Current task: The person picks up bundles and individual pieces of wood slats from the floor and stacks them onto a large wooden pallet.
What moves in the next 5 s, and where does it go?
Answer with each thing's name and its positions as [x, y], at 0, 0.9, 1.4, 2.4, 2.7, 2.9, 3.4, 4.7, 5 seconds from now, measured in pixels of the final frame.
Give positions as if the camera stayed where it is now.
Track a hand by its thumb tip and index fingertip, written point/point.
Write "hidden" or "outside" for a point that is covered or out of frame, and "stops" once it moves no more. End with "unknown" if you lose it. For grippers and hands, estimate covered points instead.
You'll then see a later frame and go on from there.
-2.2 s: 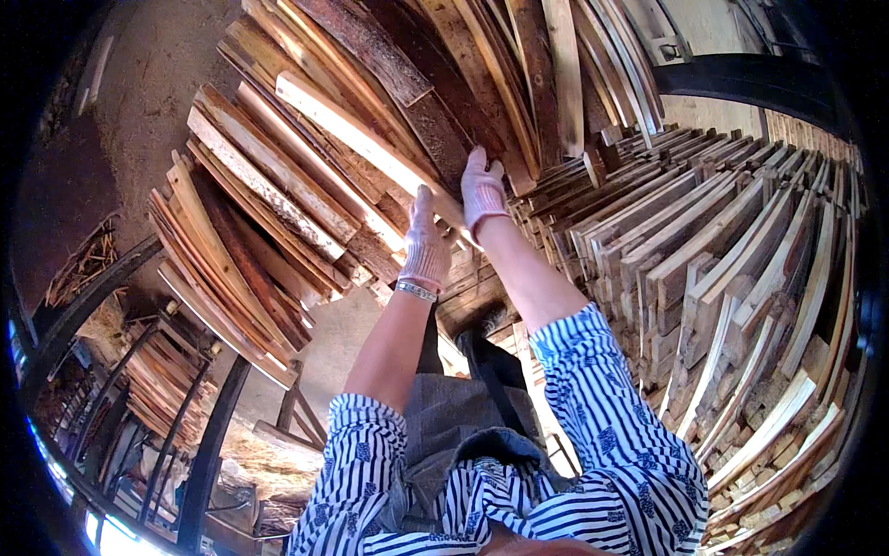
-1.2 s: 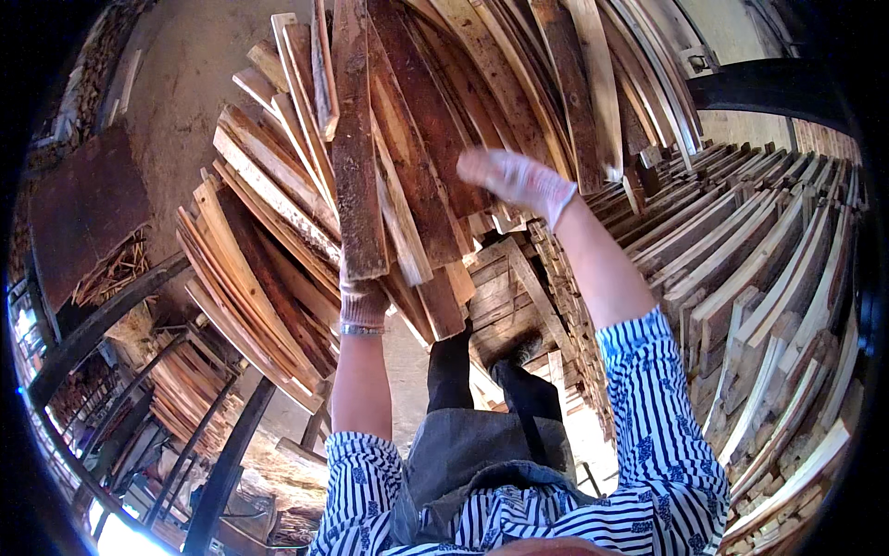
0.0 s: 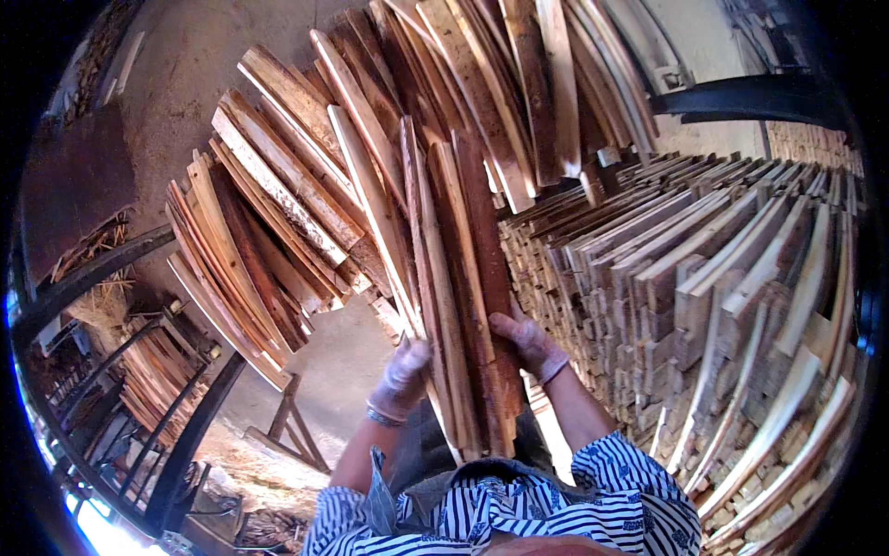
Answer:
bundle of reddish and pale wood slats: [447, 285] [495, 415] [496, 409] [392, 494] outside hidden hidden [823, 453] hidden
dark brown bark-covered slats: hidden hidden hidden hidden hidden hidden hidden [749, 521] [742, 504]
left hand: [418, 332]/[433, 306] [428, 454]/[465, 405] [454, 433]/[490, 411] [366, 541]/[377, 488] [318, 548]/[316, 501] outside unknown
right hand: [488, 309]/[484, 284] [522, 456]/[574, 376] [518, 427]/[545, 367] [415, 517]/[422, 435] outside unknown

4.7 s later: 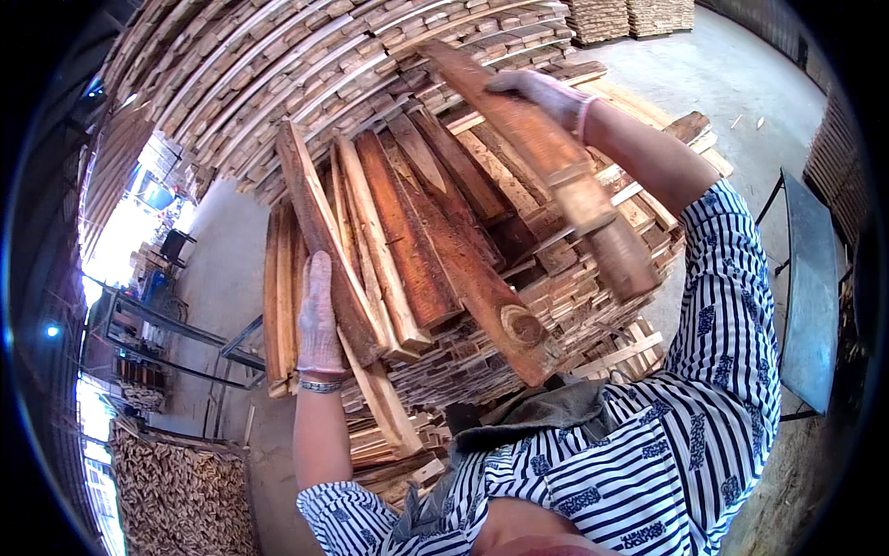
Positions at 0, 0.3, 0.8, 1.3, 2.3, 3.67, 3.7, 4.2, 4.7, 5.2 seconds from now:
bundle of reddish and pale wood slats: [358, 250] [359, 247] [364, 250] [362, 249] [351, 255] [413, 221] [409, 221] [407, 273] [351, 247] [344, 260]
dark brown bark-covered slats: [542, 146] [561, 144] [573, 158] [546, 164] [549, 168] [450, 52] [449, 56] [519, 193] [596, 140] [568, 155]
left hand: [318, 260]/[336, 250] [316, 262]/[335, 250] [317, 261]/[333, 250] [318, 262]/[336, 249] [326, 269]/[325, 243] [349, 203]/[356, 184] [350, 205]/[359, 186] [343, 233]/[352, 213] [308, 247]/[325, 237] [308, 242]/[331, 230]
right hand: [487, 96]/[484, 111] [511, 104]/[516, 80] [545, 139]/[539, 105] [503, 145]/[502, 132] [509, 139]/[512, 124] [451, 28]/[428, 13] [450, 23]/[427, 9] [497, 163]/[486, 145] [565, 116]/[563, 117] [428, 185]/[432, 161]

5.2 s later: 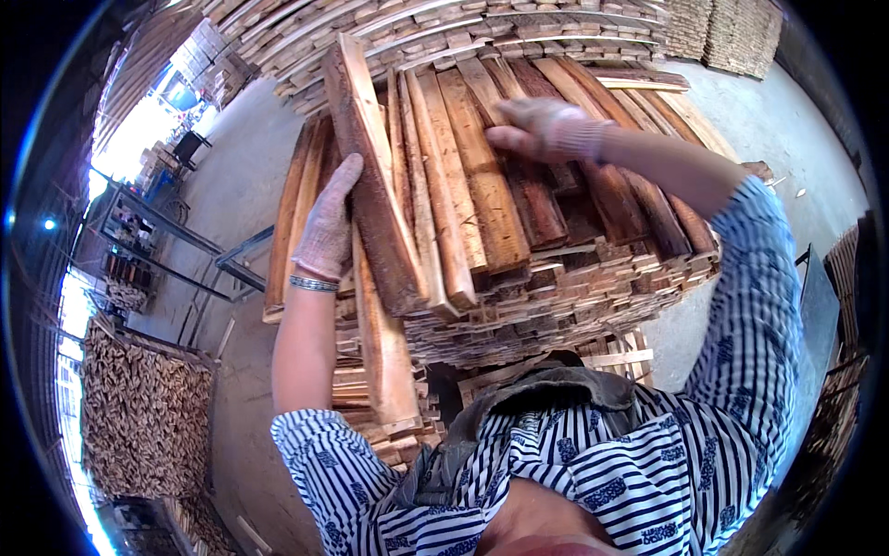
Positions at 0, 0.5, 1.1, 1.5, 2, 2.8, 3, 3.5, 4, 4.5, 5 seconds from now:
bundle of reddish and pale wood slats: [386, 188] [378, 203] [435, 172] [454, 169] [442, 173] outside outside [678, 87] [711, 127] [683, 156] [755, 142]
wide pale wood slat: [438, 188] [452, 196] [662, 129] [674, 158] [681, 164] stops
left hand: [353, 158]/[377, 152] [342, 142]/[378, 132] [422, 81]/[453, 84] [449, 121]/[460, 124] [436, 125]/[445, 126] outside outside [456, 132]/[434, 105] [452, 144]/[438, 124] [445, 142]/[430, 124] [505, 128]/[480, 109]
right hand: [495, 135]/[501, 112] [405, 110]/[426, 100] [613, 60]/[604, 69] [650, 115]/[643, 130] [654, 131]/[653, 116] outside outside [619, 47]/[630, 22] [669, 83]/[669, 88] [657, 110]/[641, 84] [718, 103]/[707, 92]

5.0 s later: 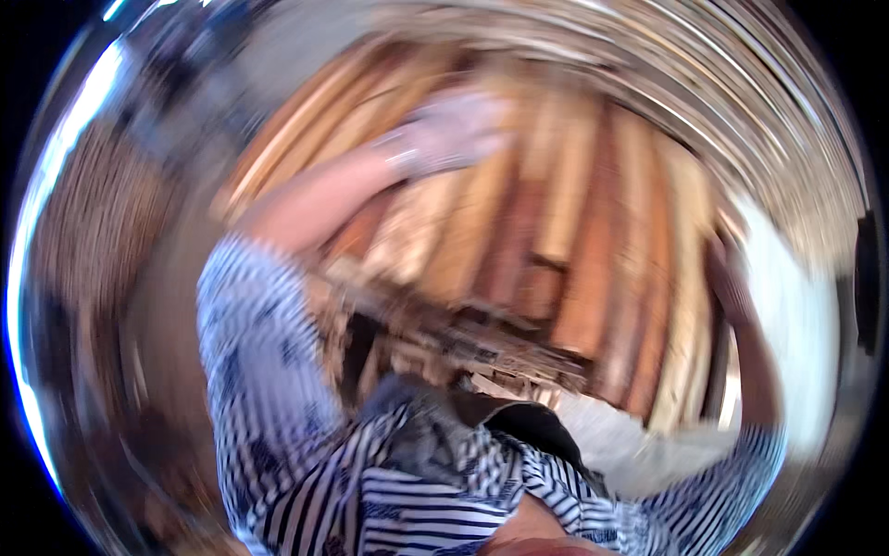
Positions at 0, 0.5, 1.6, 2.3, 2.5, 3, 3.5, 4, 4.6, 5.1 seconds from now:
bundle of pale wood slats: hidden [203, 402] [289, 346] [274, 354] [266, 350] [291, 366] [310, 381] [239, 326] [338, 77] [590, 49]
left hand: [496, 144]/[490, 117] outside/[652, 492] [298, 366]/[297, 383] [279, 382]/[286, 394] [261, 389]/[277, 387] [331, 422]/[316, 404] [307, 418]/[327, 415] [227, 380]/[244, 371] [255, 116]/[273, 86] [530, 45]/outside

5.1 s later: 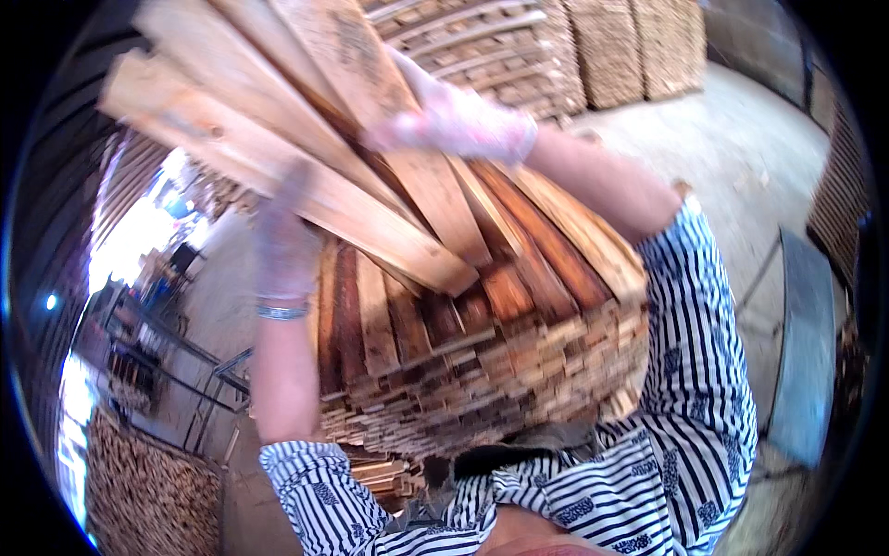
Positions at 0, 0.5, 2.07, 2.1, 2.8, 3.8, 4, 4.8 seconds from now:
bundle of pale wood slats: [320, 139] [336, 153] [336, 318] [337, 316] [350, 323] [368, 316] [355, 318] [344, 318]
pair of pale wood slats: hidden hidden [628, 213] [628, 214] [630, 211] [612, 187] stops
reddish-brown wood slat: hidden hidden [385, 296] [385, 296] [385, 296] [524, 185] [546, 222] [647, 184]
left hand: [320, 175]/[288, 142] [283, 138]/[296, 119] [305, 266]/[330, 265] [305, 267]/[331, 265] [305, 272]/[328, 274] [329, 256]/[350, 257] [323, 262]/[345, 259] [307, 265]/[332, 268]
right hand: [360, 143]/[382, 51] [332, 118]/[337, 78] [579, 178]/[578, 149] [582, 184]/[572, 145] [563, 169]/[570, 146] [534, 205]/[520, 168] [540, 224]/[523, 198] [624, 175]/[623, 167]

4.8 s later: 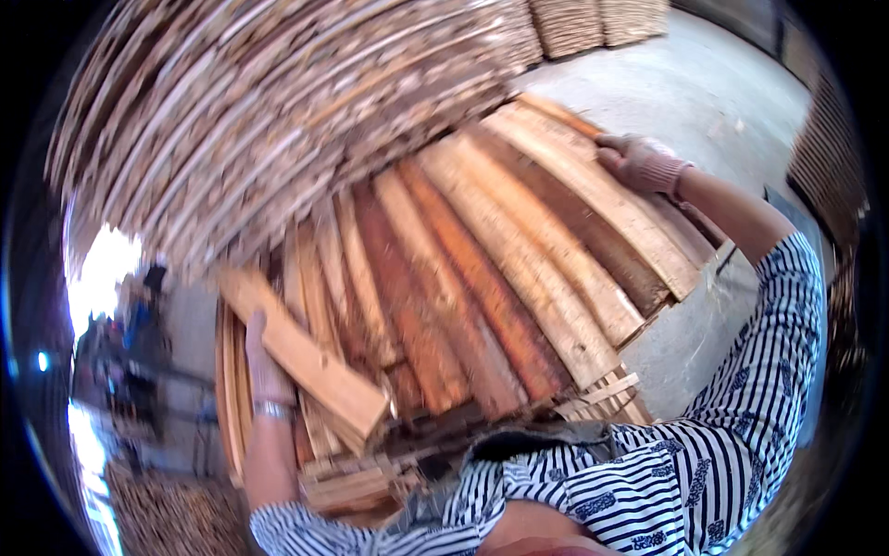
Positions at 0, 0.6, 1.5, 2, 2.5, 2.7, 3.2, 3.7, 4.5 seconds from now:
bundle of pale wood slats: [306, 359] [299, 329] [635, 338] [614, 294] [619, 333] [464, 361] [355, 498] [471, 464] [327, 515]
reddish-brown wood slat: [632, 160] [615, 152] [615, 152] [615, 152] [615, 152] hidden hidden hidden hidden
light orange wood slat: hidden hidden [272, 312] [312, 340] [317, 354] [326, 410] [352, 503] hidden hidden
small bunch of wood slats: hidden hidden hidden hidden hidden hidden outside [369, 544] [305, 538]
left hand: [254, 311]/[282, 305] [205, 262]/[236, 236] [236, 243]/[264, 256] [282, 291]/[300, 298] [267, 313]/[290, 310] [268, 398]/[288, 362] [343, 503]/[349, 501] [416, 517]/[422, 515] [382, 536]/[375, 527]
right hand: [604, 151]/[601, 140] [264, 358]/[253, 255] [683, 298]/[695, 266] [646, 261]/[662, 268] [620, 319]/[664, 304] [461, 408]/[502, 325] [387, 510]/[363, 479] [512, 460]/[487, 430] [380, 518]/[350, 482]

